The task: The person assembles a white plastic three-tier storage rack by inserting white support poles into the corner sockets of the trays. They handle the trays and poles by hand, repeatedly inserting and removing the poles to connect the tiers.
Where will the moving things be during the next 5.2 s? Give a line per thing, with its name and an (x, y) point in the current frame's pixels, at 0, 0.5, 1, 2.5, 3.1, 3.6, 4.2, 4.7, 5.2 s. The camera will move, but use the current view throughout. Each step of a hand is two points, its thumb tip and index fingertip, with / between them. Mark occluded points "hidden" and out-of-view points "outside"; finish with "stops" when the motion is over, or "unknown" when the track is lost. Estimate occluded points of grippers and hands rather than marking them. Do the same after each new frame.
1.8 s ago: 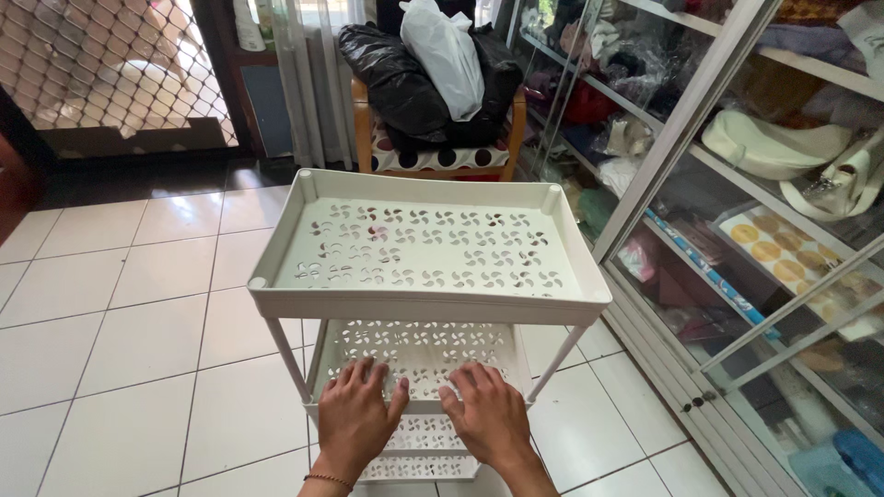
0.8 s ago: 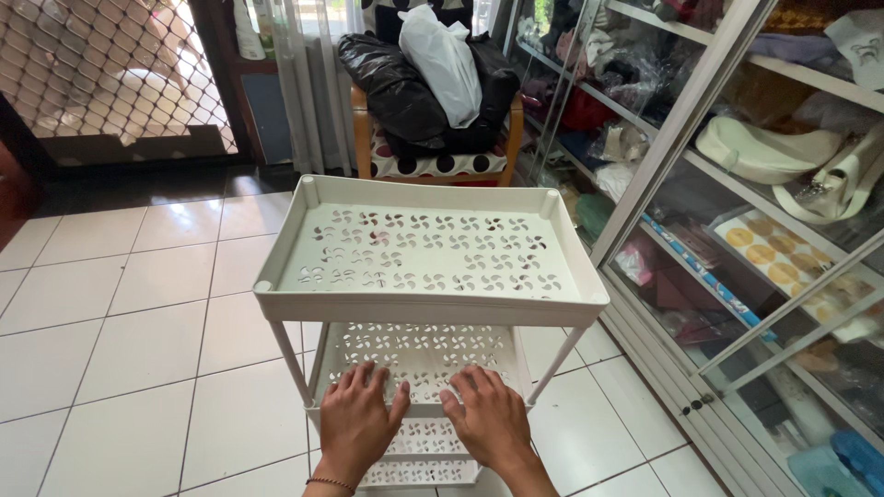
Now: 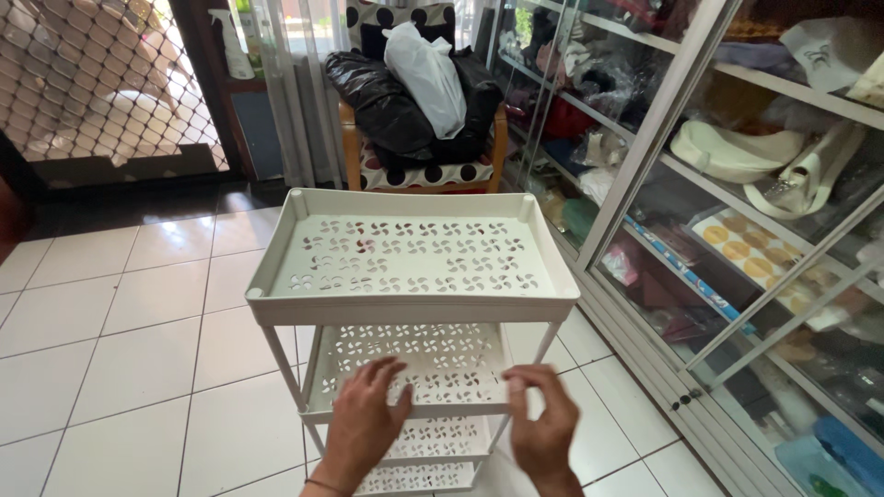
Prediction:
white perforated plastic tray: (412, 258) (417, 253) (418, 253) (402, 237) (413, 257) (414, 257) (422, 244) (434, 237) (415, 241)
white tiered plastic storage rack: (414, 384) (399, 379) (405, 380) (423, 395) (424, 412) (426, 460) (421, 425) (397, 388) (422, 366)
white support pole: (544, 345) (535, 367) (537, 376) (506, 390) (367, 416) (350, 401) (338, 374) (313, 344) (285, 312)
white support pole: hidden hidden hidden hidden (501, 378) (494, 398) (483, 399) (418, 391) hidden
left hand: (415, 388)/(406, 366) (530, 319)/(555, 261) (531, 301)/(570, 254) (505, 319)/(474, 312) (383, 302)/(362, 304) (497, 356)/(502, 300) (464, 331)/(464, 320) (388, 311)/(411, 289) (377, 329)/(321, 298)
right hand: (515, 377)/(510, 374) (560, 304)/(559, 303) (554, 300)/(532, 313) (557, 336)/(525, 340) (526, 313)/(499, 333) (523, 333)/(499, 347) (507, 336)/(493, 368) (433, 375)/(428, 360) (498, 339)/(478, 345)

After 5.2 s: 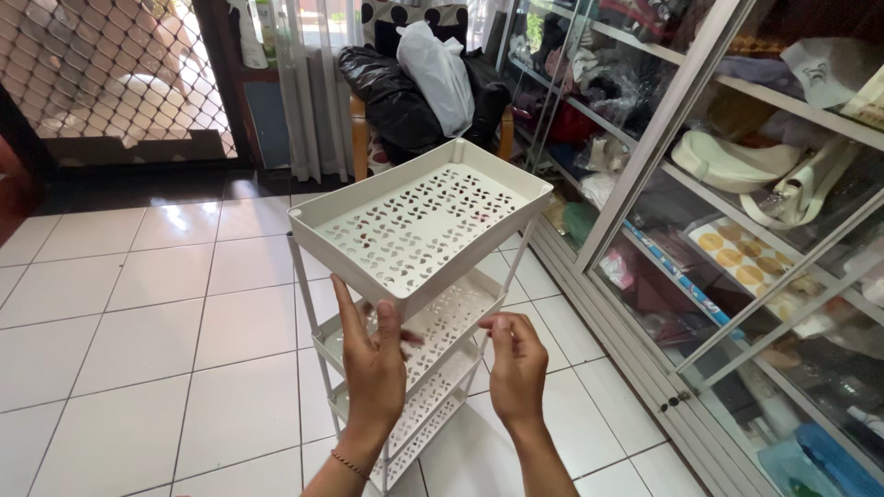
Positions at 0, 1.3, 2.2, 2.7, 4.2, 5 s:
white perforated plastic tray: (423, 225) (422, 248) (435, 231) (443, 245) (432, 250) (417, 258)
white tiered plastic storage rack: (425, 345) (376, 371) (427, 389) (433, 398) (392, 399) (396, 380)
white support pole: (303, 283) hidden hidden hidden (514, 274) (538, 344)
white support pole: hidden (286, 339) (305, 274) (350, 233) hidden hidden
left hand: (387, 303)/(333, 276) (484, 340)/(485, 287) (497, 298)/(475, 296) (412, 276)/(402, 284) (380, 288)/(356, 312) (266, 249)/(279, 245)
right hand: (499, 320)/(480, 327) (557, 323)/(533, 338) (526, 349)/(489, 359) (564, 327)/(550, 314) (449, 380)/(417, 393) (598, 257)/(547, 270)

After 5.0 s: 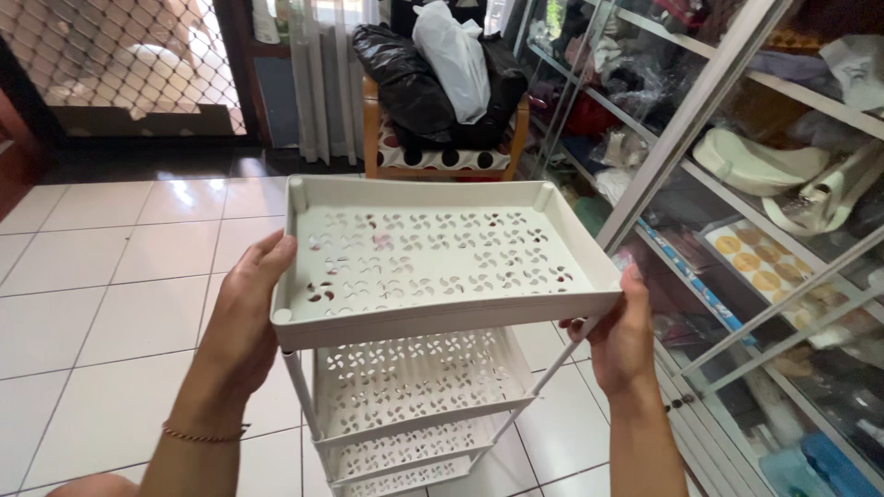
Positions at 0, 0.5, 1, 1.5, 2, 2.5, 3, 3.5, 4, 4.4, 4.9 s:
white perforated plastic tray: (439, 258) (462, 229) (518, 191) (496, 215) (521, 235) (649, 327) (578, 367) (520, 398) (506, 424) (504, 427) (510, 413)
white tiered plastic storage rack: (414, 393) (414, 393) (414, 393) (378, 369) (323, 373) stops
white support pole: (561, 359) (561, 359) (561, 359) (515, 345) (486, 297) stops
white support pole: hidden hidden (502, 291) (472, 293) (459, 261) (447, 232) stops
left hand: (282, 242)/(294, 235) (298, 191)/(320, 175) (460, 379)/(453, 346) (408, 396)/(396, 396) (343, 295)/(367, 293) (553, 372)/(498, 311) (526, 400)/(516, 382) (487, 424)/(476, 411) (479, 451)/(469, 439) (490, 479)/(461, 450) (519, 441)/(512, 422)
right hand: (634, 268)/(575, 277) (678, 263)/(633, 247) (709, 288)/(668, 269) (659, 302)/(629, 285) (698, 309)/(662, 290) (852, 356)/(792, 335) (620, 396)/(634, 374) (555, 432)/(559, 421) (536, 459)/(540, 445) (522, 464)/(536, 454) (536, 388)/(541, 384)

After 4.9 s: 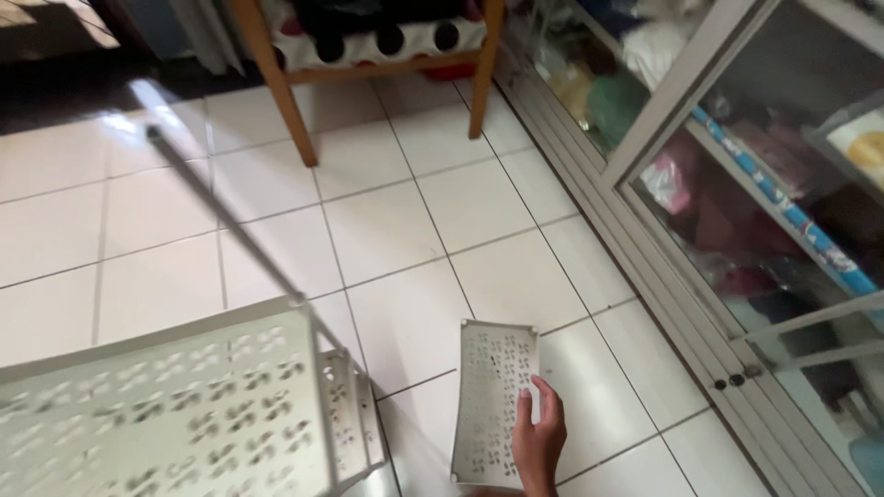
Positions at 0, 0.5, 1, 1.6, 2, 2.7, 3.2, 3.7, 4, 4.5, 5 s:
white perforated plastic tray: (495, 403) (495, 403) (495, 403) (495, 403) (495, 403) (495, 403) (498, 401) (494, 400) (497, 400) (504, 407) (493, 444)
white tiered plastic storage rack: (180, 421) (180, 421) (195, 409) (176, 419) (138, 431) (205, 423) stops
white support pole: hidden hidden outside outside (447, 433) (445, 407) (440, 413) (425, 406) (445, 407) (452, 415) (452, 415)
left hand: (499, 481)/(491, 442) (234, 471)/(250, 423) (275, 495)/(300, 413) outside/(297, 415) (297, 486)/(307, 399) (454, 485)/(459, 459) (435, 496)/(435, 475) outside/(421, 466) outside/(447, 464) outside/(453, 468) outside/(432, 428)
right hand: (525, 393)/(533, 378) outside/(359, 441) outside (397, 475)/(375, 424) (449, 437)/(459, 428) (441, 423)/(449, 418) (445, 427)/(458, 411) (451, 452)/(459, 413) (451, 449)/(460, 413) (454, 441)/(469, 412) (367, 317)/(372, 288)

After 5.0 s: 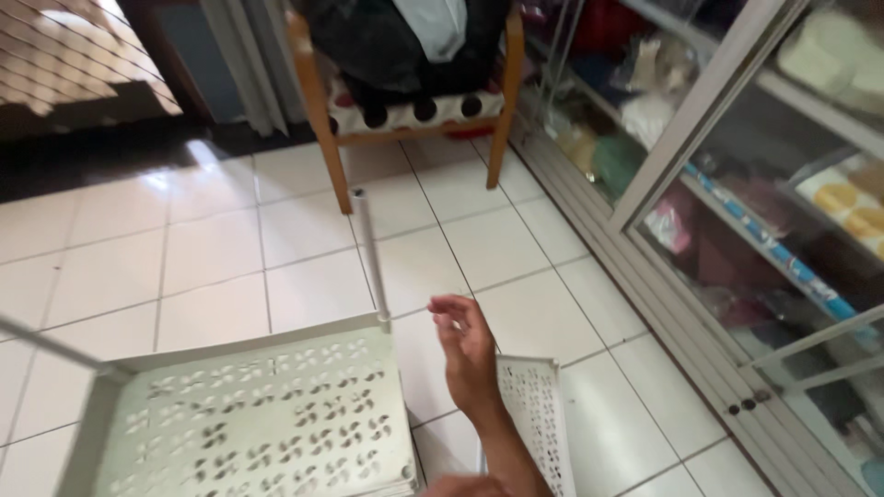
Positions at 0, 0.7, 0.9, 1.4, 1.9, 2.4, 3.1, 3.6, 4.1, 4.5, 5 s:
white tiered plastic storage rack: (256, 428) (272, 376) (275, 379) (292, 376) (291, 380) (297, 380) (297, 377) (299, 369) (294, 359) stops
white support pole: (370, 253) (380, 381) (343, 439) (359, 444) (351, 453) (361, 460) (360, 448) (358, 458) (353, 442) (360, 434) (350, 442)
left hand: (491, 485)/(480, 418) outside/(340, 460) outside/(322, 433) outside/(344, 462) outside/(346, 487) outside/(358, 494) outside/(344, 435) outside/(355, 487) outside/(348, 432) outside/(346, 437) outside/(347, 429)
right hand: (438, 323)/(440, 304) (350, 433)/(365, 432) (305, 495)/(328, 483) (338, 480)/(321, 495) (336, 487)/outside outside (364, 471)/outside (366, 460)/outside (342, 482)/(321, 494) (370, 465)/outside (366, 470)/outside

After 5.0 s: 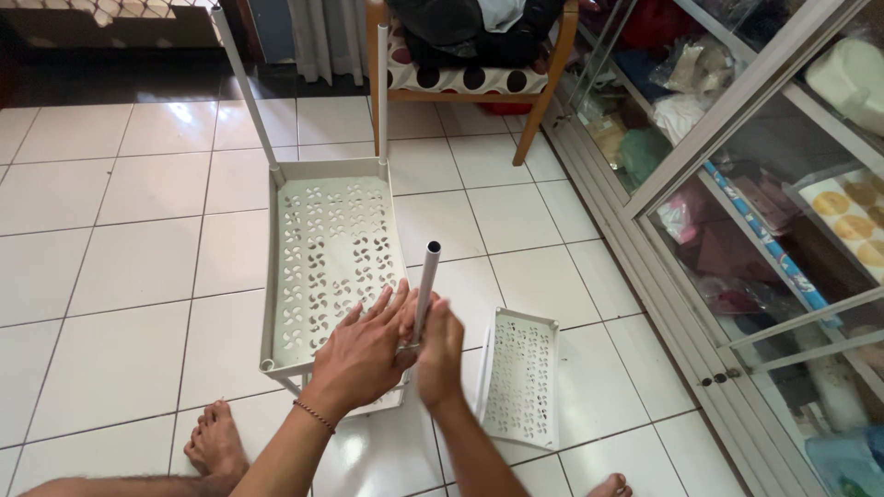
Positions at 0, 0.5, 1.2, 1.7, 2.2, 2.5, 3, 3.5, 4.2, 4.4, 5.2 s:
white support pole: (424, 294) (430, 290) (423, 286) (421, 288) (420, 289) (421, 282) (430, 283) (432, 276) (430, 282) (429, 273) (468, 203)
left hand: (412, 354)/(417, 290) (408, 354)/(415, 303) (403, 348)/(410, 301) (410, 353)/(412, 311) (404, 358)/(413, 305) (401, 351)/(413, 321) (405, 356)/(416, 316) (407, 363)/(417, 301) (410, 350)/(415, 300) (403, 347)/(416, 298) (420, 350)/(419, 309)
right hand: (447, 300)/(414, 329) (441, 304)/(422, 333) (429, 317)/(399, 319) (438, 297)/(419, 335) (438, 308)/(404, 331) (438, 297)/(414, 331) (449, 295)/(420, 333) (436, 298)/(406, 322) (443, 302)/(407, 319) (421, 302)/(399, 319) (470, 242)/(435, 296)

